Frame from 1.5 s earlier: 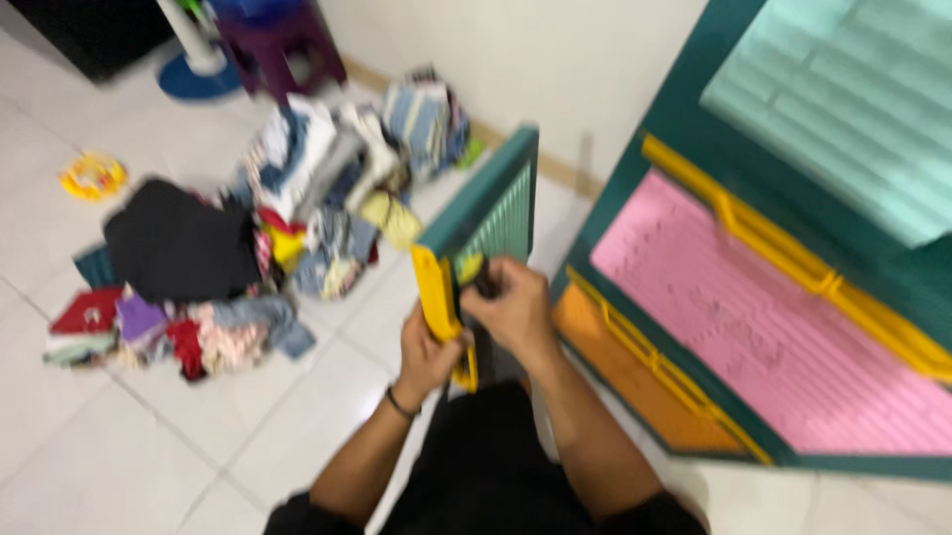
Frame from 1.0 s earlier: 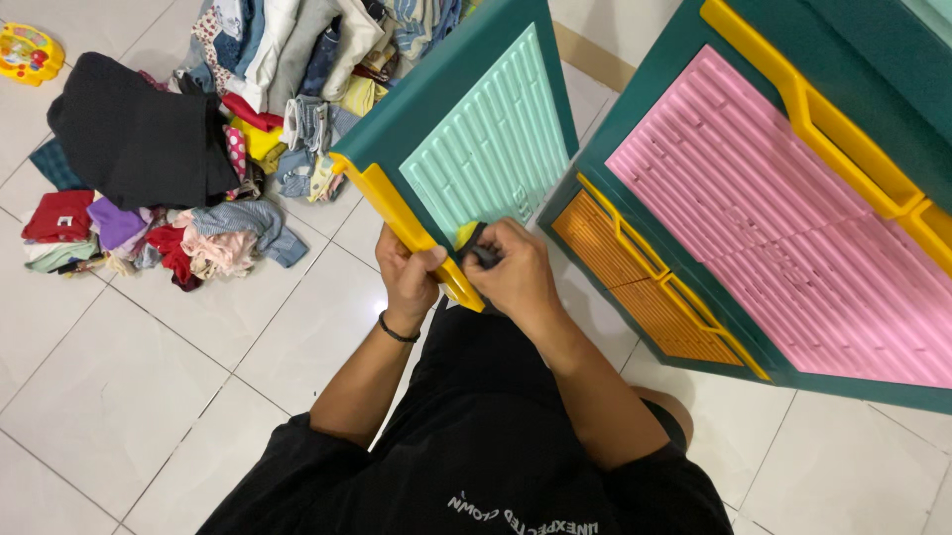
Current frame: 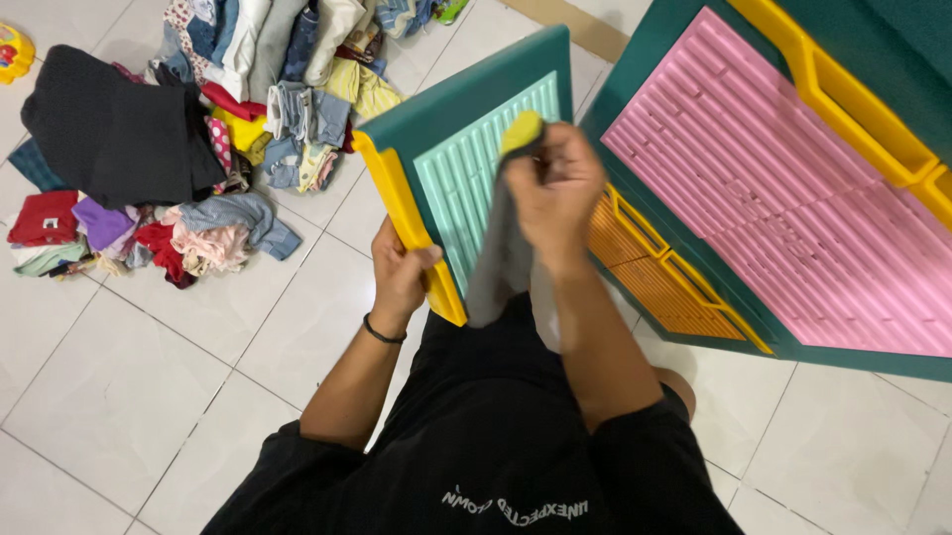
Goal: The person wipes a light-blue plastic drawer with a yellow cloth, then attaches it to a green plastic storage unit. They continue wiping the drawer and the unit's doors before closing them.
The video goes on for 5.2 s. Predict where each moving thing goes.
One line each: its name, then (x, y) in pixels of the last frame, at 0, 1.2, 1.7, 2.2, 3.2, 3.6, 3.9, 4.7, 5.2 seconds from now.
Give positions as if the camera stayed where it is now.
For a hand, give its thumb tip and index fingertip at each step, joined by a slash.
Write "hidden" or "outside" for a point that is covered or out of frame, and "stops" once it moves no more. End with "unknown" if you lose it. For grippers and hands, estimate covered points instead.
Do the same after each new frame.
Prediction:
light-blue door panel with green frame and yellow handle: (464, 166) (496, 169) (475, 170) (474, 174) (483, 178) (467, 176) (488, 190) (448, 299) (442, 297)
yellow and grey cloth: (506, 215) (494, 198) (499, 271) (561, 267) (504, 294) (560, 301) (612, 264) (499, 315) (498, 309)
left hand: (432, 253)/(431, 206) (423, 251)/(427, 205) (401, 235)/(410, 201) (395, 230)/(409, 195) (406, 246)/(418, 201) (370, 246)/(388, 200) (392, 261)/(412, 212) (416, 318)/(375, 285) (403, 323)/(376, 285)
right hand: (515, 149)/(524, 138) (460, 230)/(457, 190) (487, 290)/(482, 262) (564, 276)/(568, 265) (508, 286)/(497, 261) (619, 279)/(619, 267) (542, 266)/(553, 231) (493, 313)/(482, 287) (488, 295)/(496, 270)

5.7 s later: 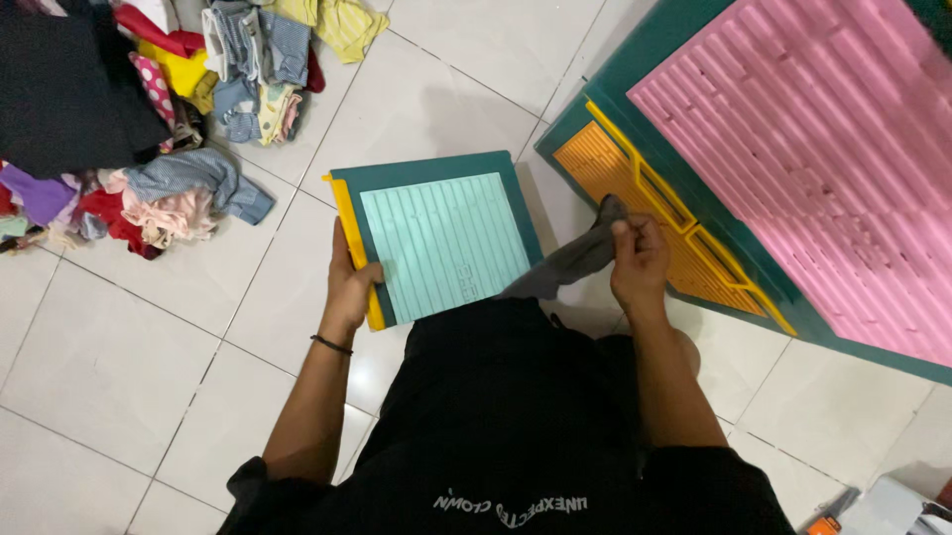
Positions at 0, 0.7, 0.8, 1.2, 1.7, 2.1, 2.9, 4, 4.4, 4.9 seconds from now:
light-blue door panel with green frame and yellow handle: (437, 241) (434, 249) (447, 245) (416, 202) (410, 206) (418, 201) (430, 219) (439, 219) stops
yellow and grey cloth: (577, 256) (481, 267) (486, 297) (620, 237) (528, 254) (534, 217) (512, 221) (503, 249) (534, 298) (496, 263)
left hand: (378, 273)/(350, 208) (372, 261)/(352, 206) (377, 262)/(359, 205) (319, 219)/(337, 130) (327, 200)/(351, 127) (332, 198)/(354, 115) (357, 208)/(368, 140) (381, 196)/(383, 138) (387, 192)/(390, 134) (394, 187)/(400, 162)
right hand: (618, 223)/(613, 233) (486, 288)/(467, 271) (512, 315)/(493, 313) (644, 225)/(649, 210) (509, 292)/(485, 268) (549, 227)/(519, 200) (529, 253)/(505, 225) (509, 247)/(503, 240) (475, 349)/(478, 348) (494, 275)/(492, 259)

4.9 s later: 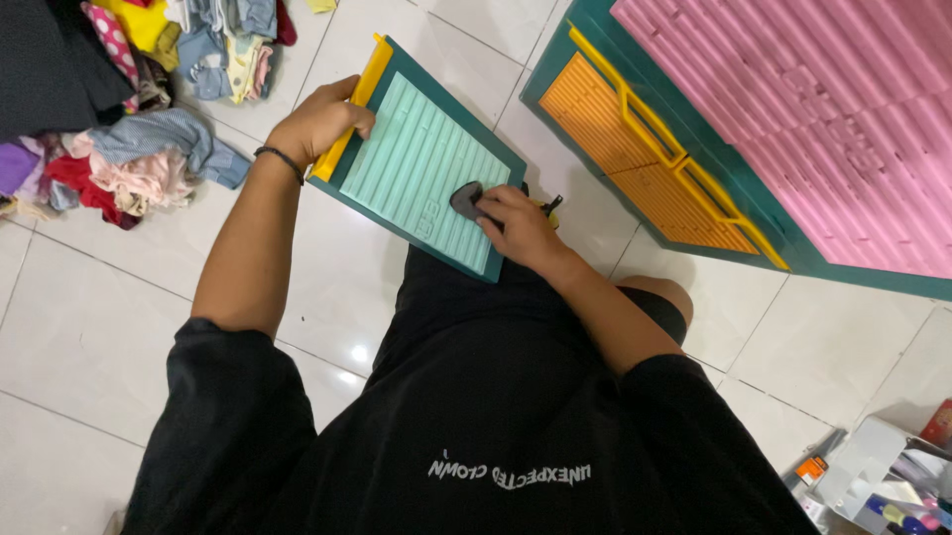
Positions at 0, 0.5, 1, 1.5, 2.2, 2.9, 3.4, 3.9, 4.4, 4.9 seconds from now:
light-blue door panel with green frame and yellow handle: (422, 163) (425, 160) (426, 159) (431, 151) (429, 151) (620, 108) (926, 187) outside outside hidden
yellow and grey cloth: (479, 204) (475, 202) (508, 183) (498, 231) (518, 228) (649, 218) stops
left hand: (366, 129)/(373, 105) (373, 129)/(373, 70) (377, 126)/(385, 72) (380, 119)/(388, 96) (373, 120)/(393, 65) (513, 80)/outside (817, 61)/outside unknown
right hand: (479, 222)/(476, 205) (485, 214)/(477, 210) (508, 189)/(505, 184) (474, 261)/(465, 252) (525, 235)/(517, 224) (699, 218)/(736, 184) (945, 323)/outside outside outside outside

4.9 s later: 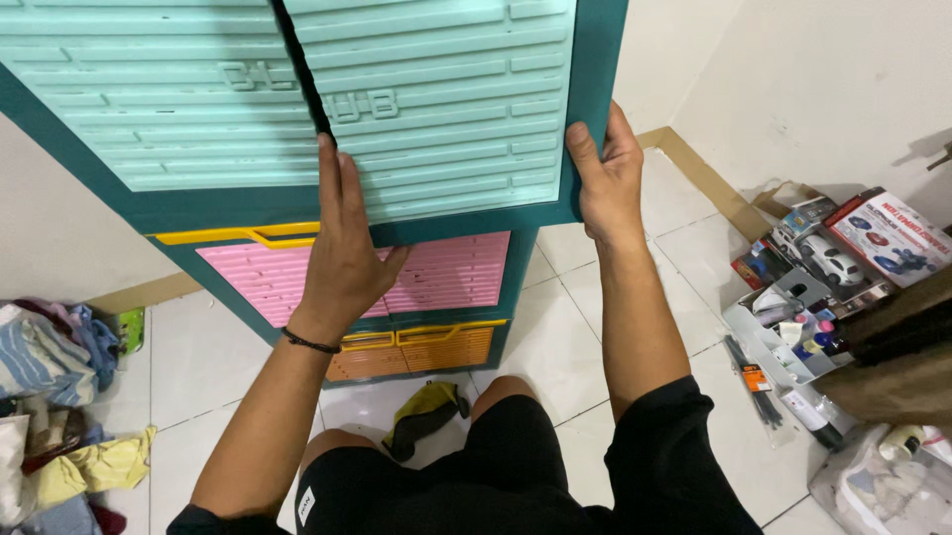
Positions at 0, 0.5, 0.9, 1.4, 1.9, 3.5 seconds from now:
light-blue door panel with green frame and yellow handle: (458, 92) (461, 89) (464, 125) (455, 170) (461, 185) (461, 190)
left hand: (412, 245)/(343, 153) (398, 231)/(335, 149) (394, 215)/(327, 158) (374, 224)/(330, 189) (377, 227)/(338, 186) (378, 224)/(351, 184)
right hand: (573, 125)/(577, 90) (580, 125)/(580, 93) (574, 124)/(581, 86) (569, 191)/(576, 155) (557, 197)/(593, 142) (577, 177)/(573, 168)

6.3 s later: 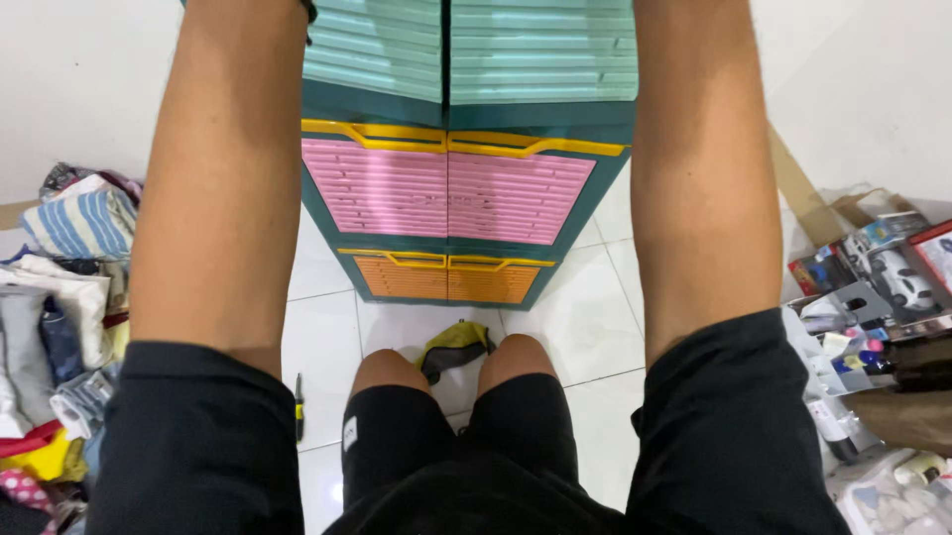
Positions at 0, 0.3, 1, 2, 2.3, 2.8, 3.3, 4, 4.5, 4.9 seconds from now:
light-blue door panel with green frame and yellow handle: hidden (520, 38) (710, 101) stops
green plastic storage unit: hidden (435, 89) outside outside (514, 18) (554, 43) (507, 60) outside outside outside

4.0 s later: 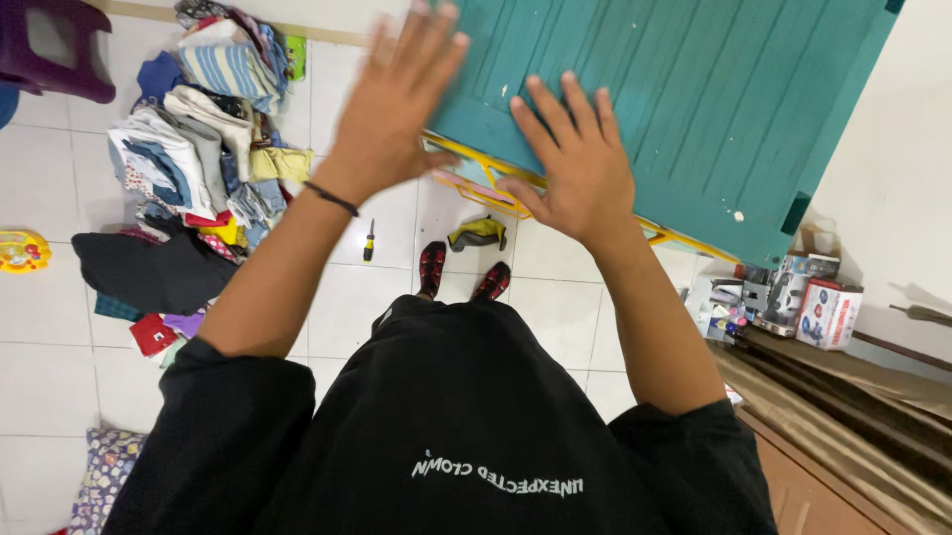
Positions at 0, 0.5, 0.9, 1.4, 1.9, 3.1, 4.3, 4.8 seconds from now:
green plastic storage unit: (654, 119) (621, 93) (593, 129) (586, 113) (571, 110) (635, 163) (662, 176) (704, 171)
left hand: (448, 163)/(461, 43) (435, 222)/(424, 158) (468, 336)/(468, 298) (460, 109)/(466, 90) (447, 133)/(472, 99) (450, 72)/(433, 49) (490, 209)/(502, 140) (605, 234)/(656, 199)
right hand: (504, 175)/(521, 99) (527, 233)/(512, 170) (487, 246)/(492, 199) (392, 208)/(421, 135) (393, 243)/(413, 159) (505, 138)/(518, 72) (580, 233)/(585, 197) (704, 230)/(725, 197)

